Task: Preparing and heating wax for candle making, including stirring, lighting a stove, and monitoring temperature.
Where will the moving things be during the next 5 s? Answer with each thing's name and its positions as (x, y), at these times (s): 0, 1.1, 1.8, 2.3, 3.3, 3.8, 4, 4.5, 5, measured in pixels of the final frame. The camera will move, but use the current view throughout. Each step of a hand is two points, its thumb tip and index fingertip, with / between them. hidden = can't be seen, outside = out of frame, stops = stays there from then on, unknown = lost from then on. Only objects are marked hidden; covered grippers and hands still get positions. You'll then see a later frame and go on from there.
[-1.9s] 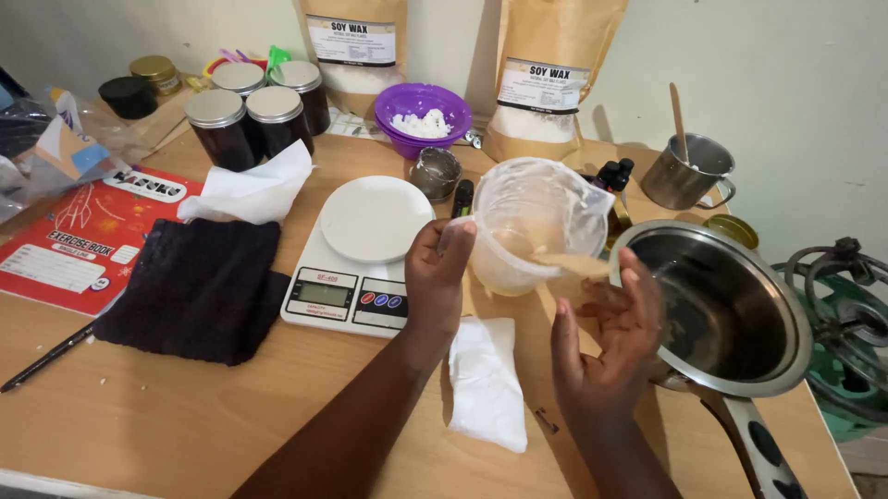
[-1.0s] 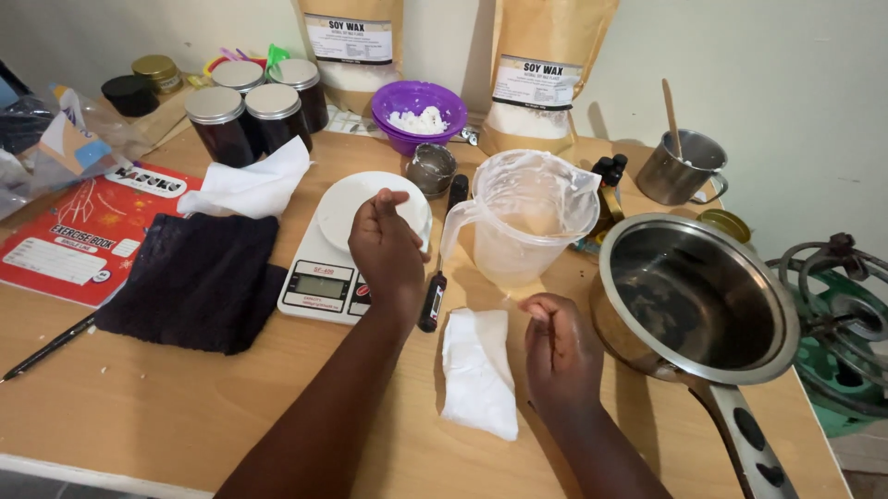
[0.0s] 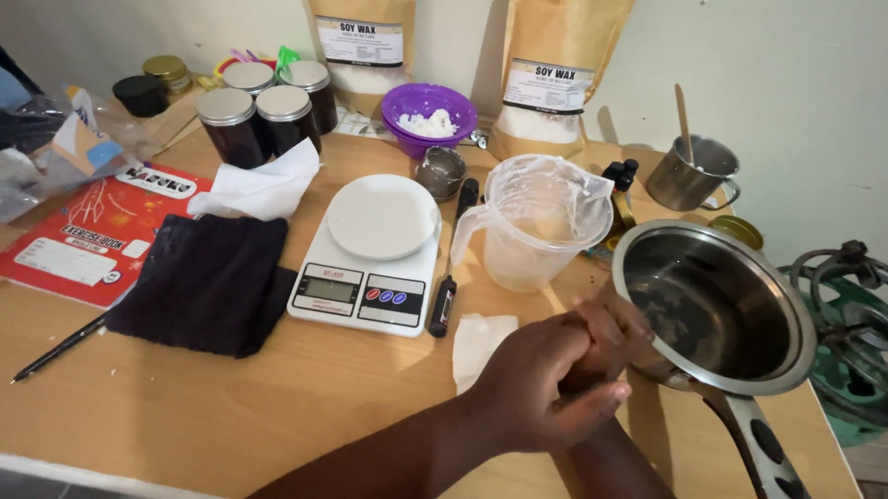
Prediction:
clear plastic measuring jug: (541, 222) (541, 222) (535, 218) (516, 212) stops
clear lighter with blue top: (598, 254) (598, 254) (598, 254) (592, 292) (580, 371) (762, 289) (846, 251) outside outside
left hand: (623, 390)/(572, 376) (518, 273)/(517, 254) (484, 225)/(473, 220) (460, 220)/(458, 204) (479, 239)/(441, 198) (780, 311)/(745, 211) (821, 289)/(806, 238) (856, 245)/(837, 270) outside/(883, 257)
right hand: (582, 331)/(574, 321) (521, 316)/(511, 296) (549, 302)/(541, 284) (553, 261)/(585, 233) (564, 374)/(568, 363) unknown

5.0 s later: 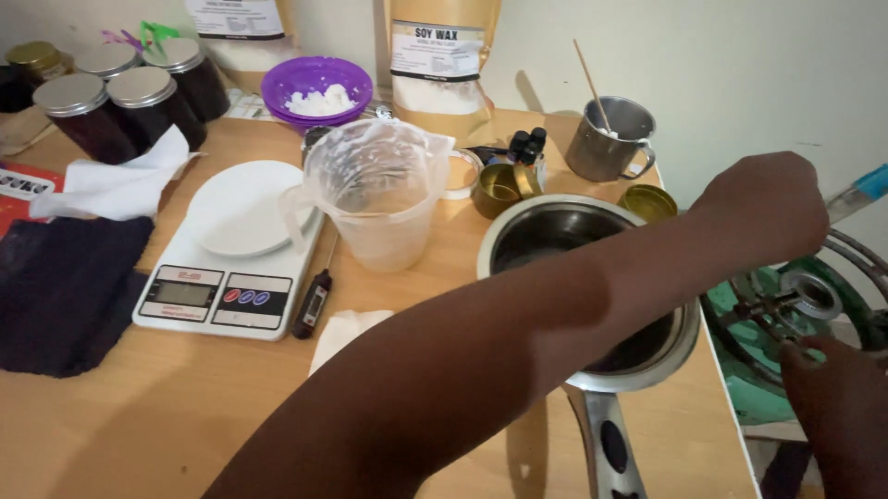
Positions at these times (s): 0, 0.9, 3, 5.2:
clear lighter with blue top: (856, 195) (804, 234) hidden (601, 298)
left hand: (801, 230)/(796, 225) (760, 241)/(759, 254) (821, 255)/(799, 260) (607, 339)/(587, 345)
right hand: (786, 342)/(804, 343) (809, 392)/(810, 396) unknown

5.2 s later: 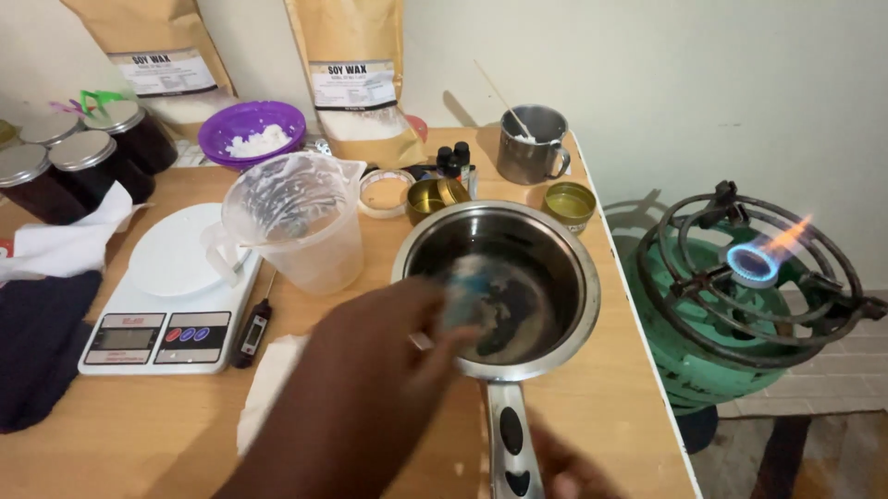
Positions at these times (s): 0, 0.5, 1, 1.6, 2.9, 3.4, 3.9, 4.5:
clear lighter with blue top: (465, 294) (349, 355) (366, 325) stops
steel saucepan: hidden hidden (526, 295) (721, 193) (811, 211) (819, 228) stops
left hand: (472, 332)/(459, 340) (355, 387)/(339, 386) (448, 369)/(437, 394) (637, 279)/(682, 317) (663, 211)/(690, 234) (672, 210)/(689, 243) (671, 210)/(691, 239) (664, 208)/(695, 207)

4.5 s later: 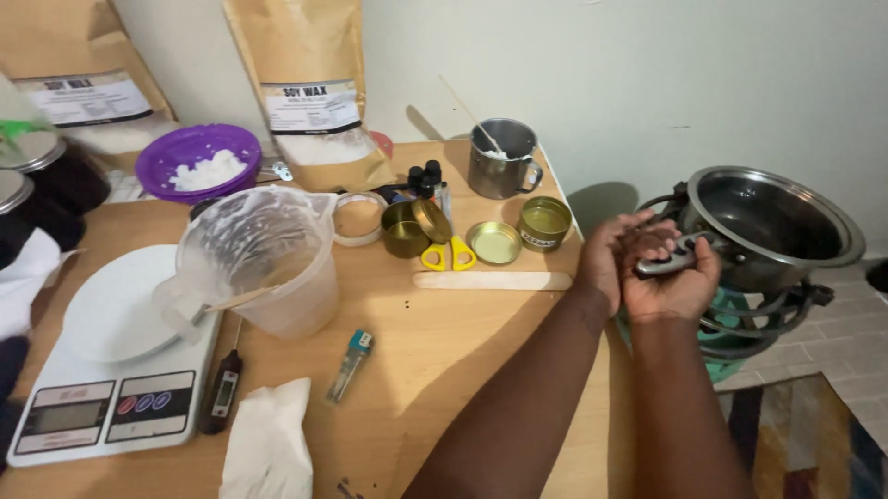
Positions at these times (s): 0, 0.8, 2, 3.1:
left hand: (632, 214)/(661, 210) (677, 276)/(673, 215) (688, 279)/(685, 226) (623, 222)/(618, 232)
right hand: (697, 233)/(670, 231) (722, 234)/(704, 246) (689, 231)/(701, 260) (728, 238)/(706, 243)

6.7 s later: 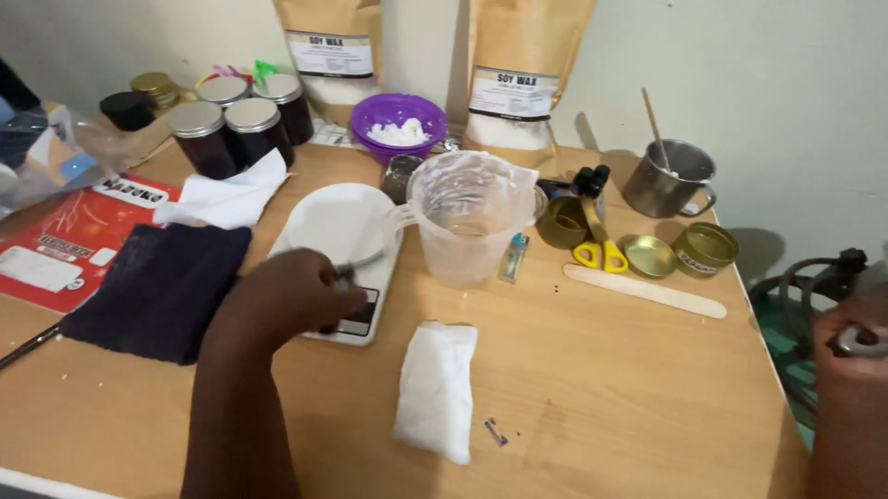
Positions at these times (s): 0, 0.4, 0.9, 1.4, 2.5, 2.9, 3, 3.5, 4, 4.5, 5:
steel saucepan: (871, 298) outside outside outside outside stops
digital probe thermometer: (340, 274) (271, 197) (699, 252) (853, 237) (820, 256) (838, 245) stops
left hand: (358, 297)/(328, 321) (296, 204)/(289, 225) (699, 278)/(696, 272) (875, 250)/(849, 227) (827, 251)/(819, 258) (859, 254)/(835, 243) (859, 255)/(835, 242) (852, 256)/(837, 241) (832, 253)/(840, 240) (806, 237)/(839, 241) (826, 242)/(844, 239)
right hand: (880, 309)/outside outside outside outside outside outside stops

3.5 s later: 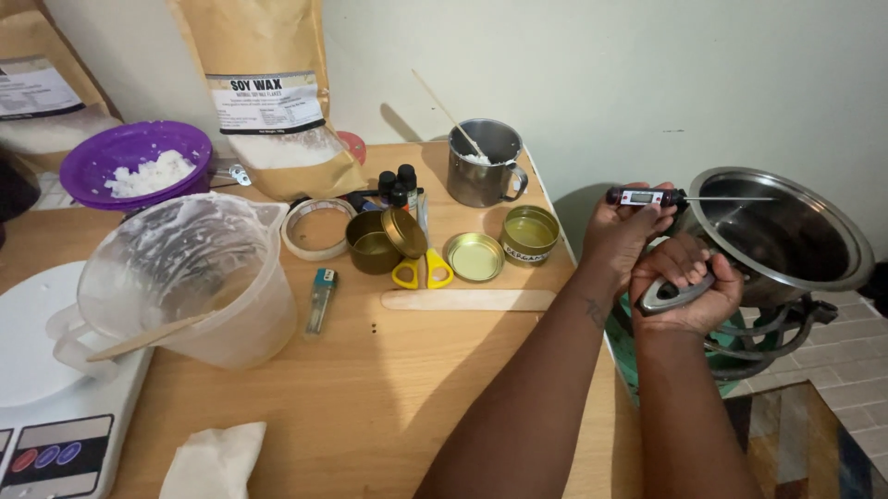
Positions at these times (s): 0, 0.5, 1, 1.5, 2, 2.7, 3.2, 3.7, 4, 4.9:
digital probe thermometer: (645, 197) (647, 196) (648, 197) (643, 194) (644, 194) (643, 192) (644, 189) (655, 193) (667, 198) (687, 204)
left hand: (658, 204)/(646, 190) (643, 204)/(648, 189) (620, 191)/(648, 189) (634, 195)/(649, 187) (633, 210)/(647, 187) (634, 191)/(656, 191) (633, 182)/(643, 186) (632, 180)/(660, 184) (646, 180)/(666, 176) (686, 201)/(673, 195)

